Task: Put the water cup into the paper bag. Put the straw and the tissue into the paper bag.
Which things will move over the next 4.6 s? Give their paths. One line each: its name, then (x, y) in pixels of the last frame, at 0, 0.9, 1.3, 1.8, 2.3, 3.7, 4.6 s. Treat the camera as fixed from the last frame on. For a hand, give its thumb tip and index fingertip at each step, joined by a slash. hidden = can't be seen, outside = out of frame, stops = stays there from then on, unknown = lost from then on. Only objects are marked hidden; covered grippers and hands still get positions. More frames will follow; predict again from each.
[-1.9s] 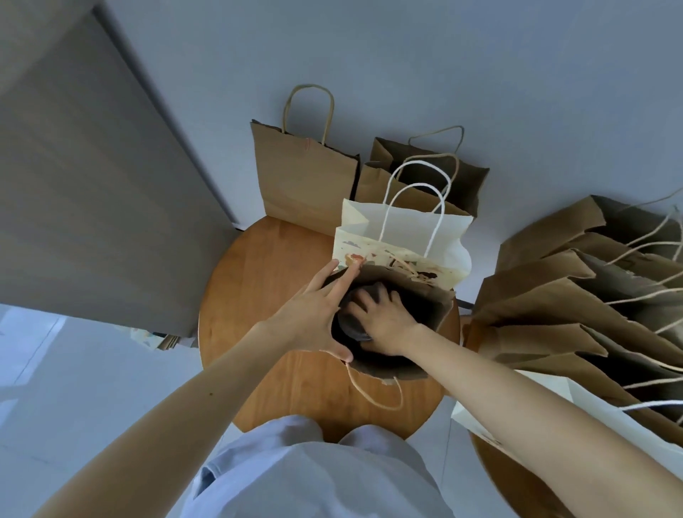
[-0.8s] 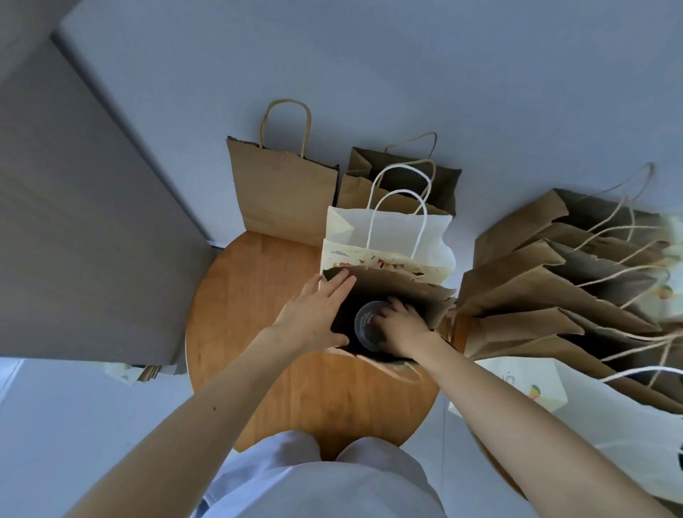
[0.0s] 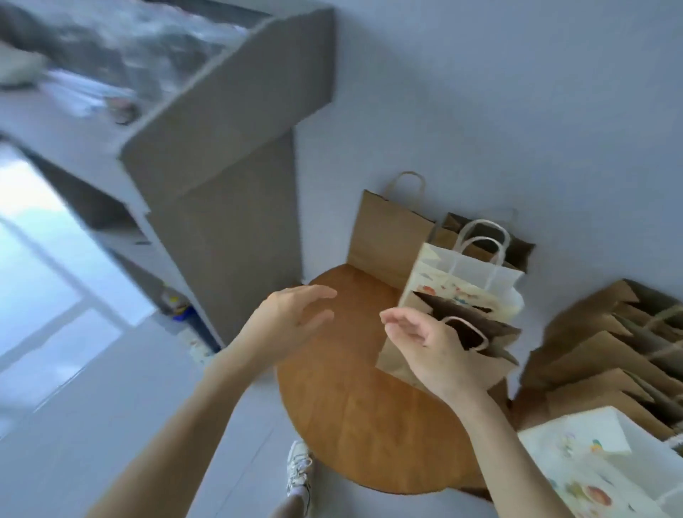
wrapped black straw: hidden hidden hidden hidden (51, 93) (54, 99) outside
white tissue: hidden (3, 59) (3, 59) (3, 59) (3, 59) outside outside
left hand: (331, 310)/(340, 290) outside outside (2, 79)/(18, 73) (60, 80)/(80, 75) outside/(9, 61) outside
right hand: (386, 320)/(377, 312) outside outside (24, 77)/(21, 74) (73, 87)/(63, 77) (44, 80)/(56, 86) outside

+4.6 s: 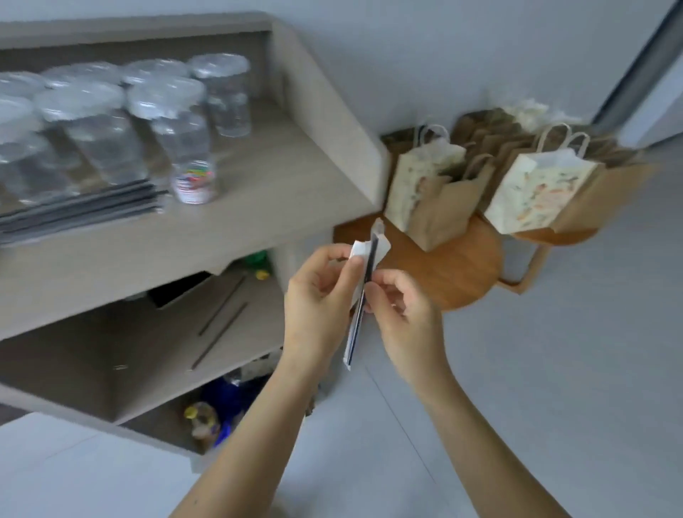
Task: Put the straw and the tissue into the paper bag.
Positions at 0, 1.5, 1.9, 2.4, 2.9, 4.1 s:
brown paper bag: (448, 208) (448, 208) (448, 208) (452, 201) (454, 193) (490, 150)
wrapped black straw: (362, 299) (506, 135) (502, 125) (511, 102) (492, 131) hidden
white tissue: (368, 256) (509, 138) (507, 121) (517, 94) (494, 126) hidden
left hand: (358, 257)/(367, 262) (506, 137)/(503, 134) (475, 139)/(474, 140) (455, 182)/(440, 172) (468, 194)/(433, 169) (457, 151)/(449, 145)
right hand: (366, 282)/(360, 279) (507, 130)/(506, 129) (506, 107)/(502, 108) (521, 79)/(514, 82) (491, 117)/(487, 117) (466, 142)/(457, 141)

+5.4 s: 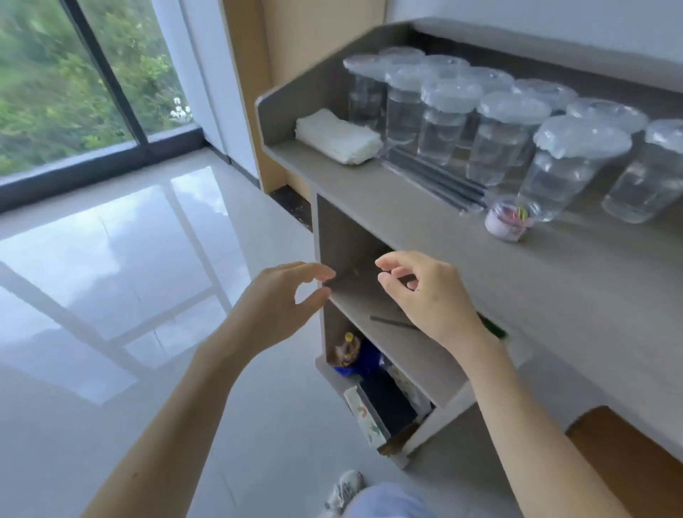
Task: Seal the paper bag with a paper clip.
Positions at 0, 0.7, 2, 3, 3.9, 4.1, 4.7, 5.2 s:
yellow paper clip: hidden hidden hidden hidden (530, 194) (534, 191) (595, 378) outside
left hand: (326, 286)/(335, 272) (405, 162)/(418, 156) (468, 182)/(482, 180) (481, 179)/(496, 189) (487, 186)/(501, 196) (485, 185)/(502, 198) (534, 334)/(557, 344) outside
right hand: (381, 273)/(373, 261) (442, 178)/(442, 169) (521, 193)/(517, 195) (530, 199)/(524, 207) (527, 202)/(521, 201) (532, 200)/(523, 202) (579, 382)/(566, 386) outside

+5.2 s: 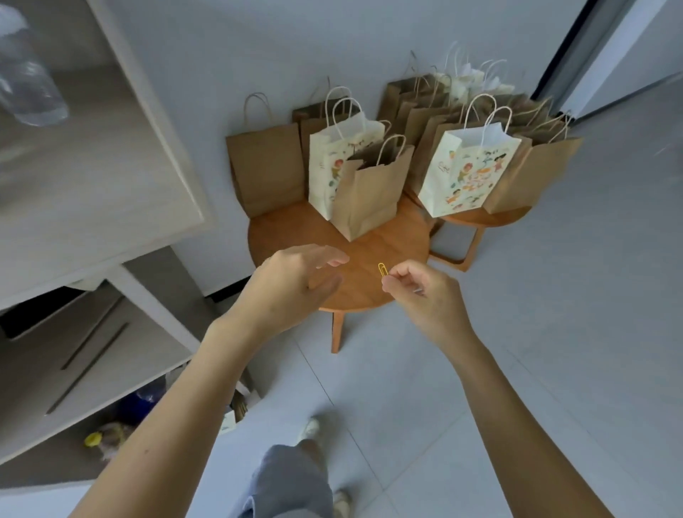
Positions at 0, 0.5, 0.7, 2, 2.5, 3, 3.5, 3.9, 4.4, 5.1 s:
brown paper bag: (371, 192) (371, 192) (371, 192) (378, 179) (380, 176) (381, 174) (378, 173) (377, 173) (385, 161) (370, 173)
yellow paper clip: (383, 269) (417, 201) (411, 187) (375, 186) (375, 185) (372, 187) (366, 189) (326, 178) (270, 162) (270, 162)
left hand: (338, 273)/(347, 259) (398, 185)/(400, 177) (401, 173)/(399, 160) (373, 158)/(371, 165) (374, 158)/(374, 163) (374, 162)/(373, 166) (371, 163)/(370, 169) (367, 164)/(369, 171) (368, 161)/(362, 155) (345, 162)/(342, 173)
right hand: (383, 280)/(383, 286) (425, 188)/(424, 190) (422, 168)/(420, 169) (383, 153)/(383, 157) (383, 152)/(381, 156) (381, 152)/(377, 155) (378, 155)/(374, 158) (375, 166)/(372, 164) (396, 151)/(390, 138) (376, 156)/(374, 152)

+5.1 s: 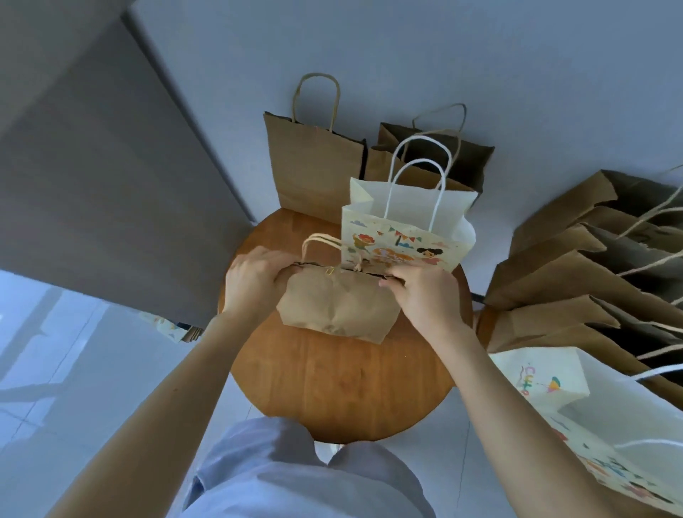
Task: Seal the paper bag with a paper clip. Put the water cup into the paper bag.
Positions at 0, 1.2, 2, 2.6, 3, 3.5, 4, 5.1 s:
brown paper bag: (339, 301) (290, 190) (284, 208) stops
left hand: (294, 264)/(295, 270) (266, 138)/(273, 138) (217, 195)/(223, 165) outside outside outside outside outside
right hand: (380, 284)/(386, 276) (334, 166)/(338, 165) (281, 221)/(279, 196) outside outside outside outside outside

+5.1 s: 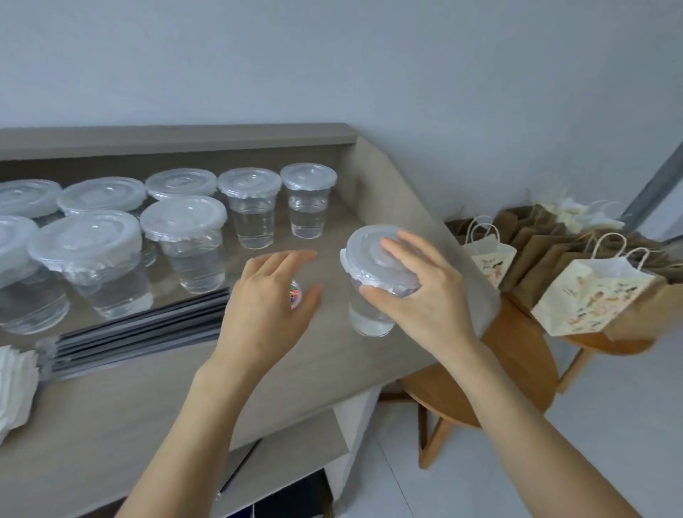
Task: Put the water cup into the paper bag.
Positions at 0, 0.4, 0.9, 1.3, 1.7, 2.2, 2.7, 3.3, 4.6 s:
clear lidded water cup: (377, 278) (553, 430) (632, 408) (581, 301) (530, 240) (514, 223) (519, 225) (507, 225) (467, 278)
left hand: (314, 286)/(311, 256) (508, 437)/(488, 389) (606, 390)/(594, 363) (559, 284)/(552, 272) (510, 243)/(503, 236) (474, 242)/(471, 244) (472, 249)/(464, 247) (490, 266)/(459, 243) (489, 263)/(459, 243)
right hand: (364, 284)/(381, 239) (583, 468)/(574, 392) (650, 426)/(648, 384) (587, 309)/(591, 282) (539, 244)/(537, 225) (526, 222)/(517, 209) (526, 225)/(523, 209) (515, 226)/(511, 209) (476, 278)/(459, 266)

